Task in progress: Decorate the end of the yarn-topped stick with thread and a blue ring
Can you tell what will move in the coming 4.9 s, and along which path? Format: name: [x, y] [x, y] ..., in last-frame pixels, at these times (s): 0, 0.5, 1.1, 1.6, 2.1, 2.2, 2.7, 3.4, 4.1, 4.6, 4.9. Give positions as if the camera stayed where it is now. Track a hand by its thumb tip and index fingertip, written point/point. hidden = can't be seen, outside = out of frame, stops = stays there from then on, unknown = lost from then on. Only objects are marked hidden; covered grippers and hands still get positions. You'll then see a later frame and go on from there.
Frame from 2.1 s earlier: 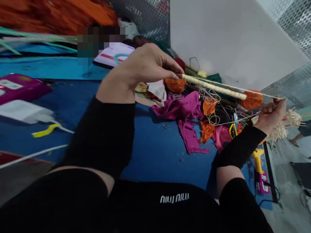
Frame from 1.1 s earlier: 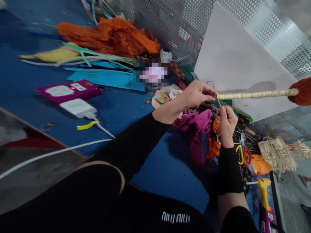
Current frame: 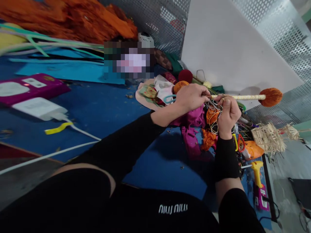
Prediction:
wrapped stick with orange yarn head and blue loop: [241, 97] [241, 106] [239, 109] [221, 97] [221, 105] [230, 103] [249, 81] [244, 92] [239, 99] [240, 108] [239, 108]
cream thread: [215, 107] [218, 113] [217, 112] [247, 108] [228, 112] [225, 113] [211, 97] [211, 109] [214, 108] [214, 113] [214, 113]
left hand: [207, 99]/[209, 96] [209, 102]/[211, 101] [212, 103]/[212, 102] [194, 90]/[198, 87] [191, 93]/[192, 91] [196, 94]/[197, 91] [209, 92]/[211, 89] [210, 98]/[212, 97] [208, 99]/[210, 97] [209, 102]/[213, 97] [211, 102]/[212, 102]
right hand: [228, 98]/[219, 107] [227, 94]/[217, 100] [223, 93]/[216, 98] [261, 112]/[260, 116] unknown

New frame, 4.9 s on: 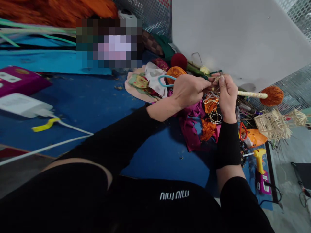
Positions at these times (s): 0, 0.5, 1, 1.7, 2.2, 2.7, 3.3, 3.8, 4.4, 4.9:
wrapped stick with orange yarn head and blue loop: [240, 93] [225, 78] [223, 88] [249, 56] [243, 68] [241, 75] [240, 92] [238, 96] [226, 80] [212, 83]
cream thread: [212, 101] [237, 83] [235, 84] [206, 79] [212, 91] [211, 92] [213, 101] [213, 101] [227, 83] [234, 84]
left hand: [208, 89]/[210, 89] [192, 74]/[196, 69] [183, 78]/[187, 75] [203, 78]/[206, 72] [205, 84]/[207, 80] [205, 84]/[207, 82] [206, 90]/[207, 89] [205, 91]/[210, 87] [200, 77]/[204, 74] [176, 71]/[182, 67]
right hand: [221, 75]/[211, 82] [259, 87]/[255, 95] [279, 98]/[275, 101] [207, 80]/[206, 82] [228, 77]/[219, 92] [224, 78]/[214, 90] [224, 74]/[217, 84] [222, 73]/[217, 85] [244, 84]/[241, 92] [274, 94]/[270, 98]

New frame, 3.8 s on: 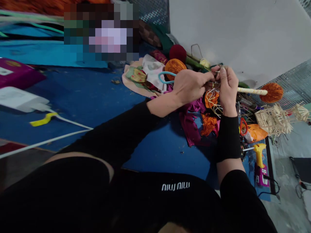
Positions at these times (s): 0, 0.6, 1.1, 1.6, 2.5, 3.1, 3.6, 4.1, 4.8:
wrapped stick with orange yarn head and blue loop: [240, 90] [227, 73] [212, 77] [252, 62] [249, 74] [246, 77] [250, 88] [243, 94] [226, 90]
cream thread: [213, 96] [228, 77] [236, 78] [216, 99] [209, 90] [212, 89] [214, 96] stops
left hand: [205, 85]/[210, 81] [200, 70]/[204, 67] [175, 63]/[181, 59] [198, 69]/[201, 61] [207, 80]/[210, 77] [206, 81]/[208, 78] [206, 85]/[209, 82] [204, 85]/[208, 84] [205, 84]/[209, 86]
right hand: [223, 65]/[217, 78] [246, 78]/[243, 86] [276, 88]/[272, 93] [259, 80]/[258, 77] [220, 73]/[213, 91] [229, 70]/[220, 85] [232, 67]/[219, 77] [227, 67]/[217, 77] [229, 67]/[225, 82]

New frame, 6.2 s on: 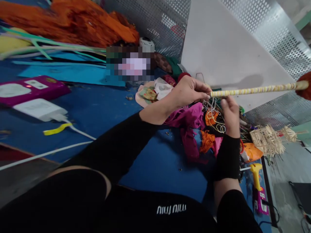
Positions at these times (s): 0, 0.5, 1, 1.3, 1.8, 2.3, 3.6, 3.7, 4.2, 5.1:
wrapped stick with orange yarn head and blue loop: [250, 91] [244, 90] [244, 97] [240, 94] [239, 104] [235, 113] [228, 104] [244, 99] [246, 74] [243, 88]
cream thread: [215, 107] [214, 105] [213, 112] [212, 107] [213, 111] [213, 114] [226, 115] [226, 115] [213, 99] [211, 108]
left hand: [209, 99]/[213, 97] [209, 101]/[213, 98] [210, 103]/[213, 102] [207, 101]/[209, 100] [209, 104]/[209, 103] [205, 106]/[212, 102] [193, 94]/[196, 92] [198, 96]/[201, 93] [208, 95]/[209, 91] [209, 100]/[210, 99]
right hand: [222, 99]/[218, 99] [228, 100]/[218, 108] [228, 98]/[220, 109] [224, 99]/[215, 108] [223, 96]/[216, 103] [222, 94]/[218, 104] unknown

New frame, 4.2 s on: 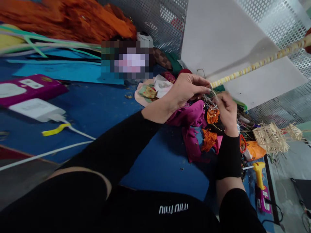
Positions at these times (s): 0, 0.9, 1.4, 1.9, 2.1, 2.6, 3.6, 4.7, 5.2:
wrapped stick with orange yarn head and blue loop: [250, 68] [247, 84] [245, 96] [243, 103] [241, 106] [239, 109] [230, 4] [221, 108] [267, 101]
cream thread: [215, 96] [212, 106] [216, 109] [215, 113] [214, 113] [214, 114] [211, 67] [251, 112] [226, 119]
left hand: [210, 92]/[211, 88] [210, 97]/[211, 96] [210, 103]/[212, 101] [210, 103]/[212, 103] [209, 104]/[211, 103] [210, 104]/[209, 104] [189, 56]/[190, 43] [188, 93]/[192, 90] [216, 105]/[218, 100]
right hand: [213, 98]/[211, 105] [222, 98]/[214, 108] [230, 94]/[221, 101] [227, 92]/[220, 99] [224, 92]/[217, 97] [224, 92]/[217, 98] [190, 74]/[189, 74] [289, 123]/[278, 129] [240, 109]/[238, 104]

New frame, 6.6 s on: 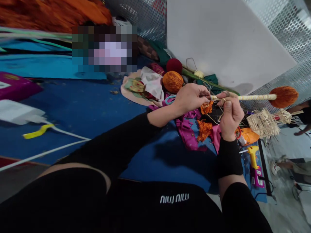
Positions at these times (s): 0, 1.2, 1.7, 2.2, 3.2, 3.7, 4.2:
wrapped stick with orange yarn head and blue loop: [243, 98] [238, 108] [213, 87] [220, 90] [245, 80] [241, 81] [238, 99]
cream thread: [215, 110] [216, 112] [250, 100] [241, 100] [215, 102] [215, 103] [214, 110]
left hand: [208, 100]/[210, 98] [209, 102]/[208, 104] [184, 74]/[187, 71] [183, 78]/[184, 75] [210, 99]/[213, 96] [208, 97]/[212, 94] [205, 102]/[207, 97]
right hand: [227, 101]/[216, 107] [223, 94]/[216, 101] [265, 102]/[262, 108] unknown

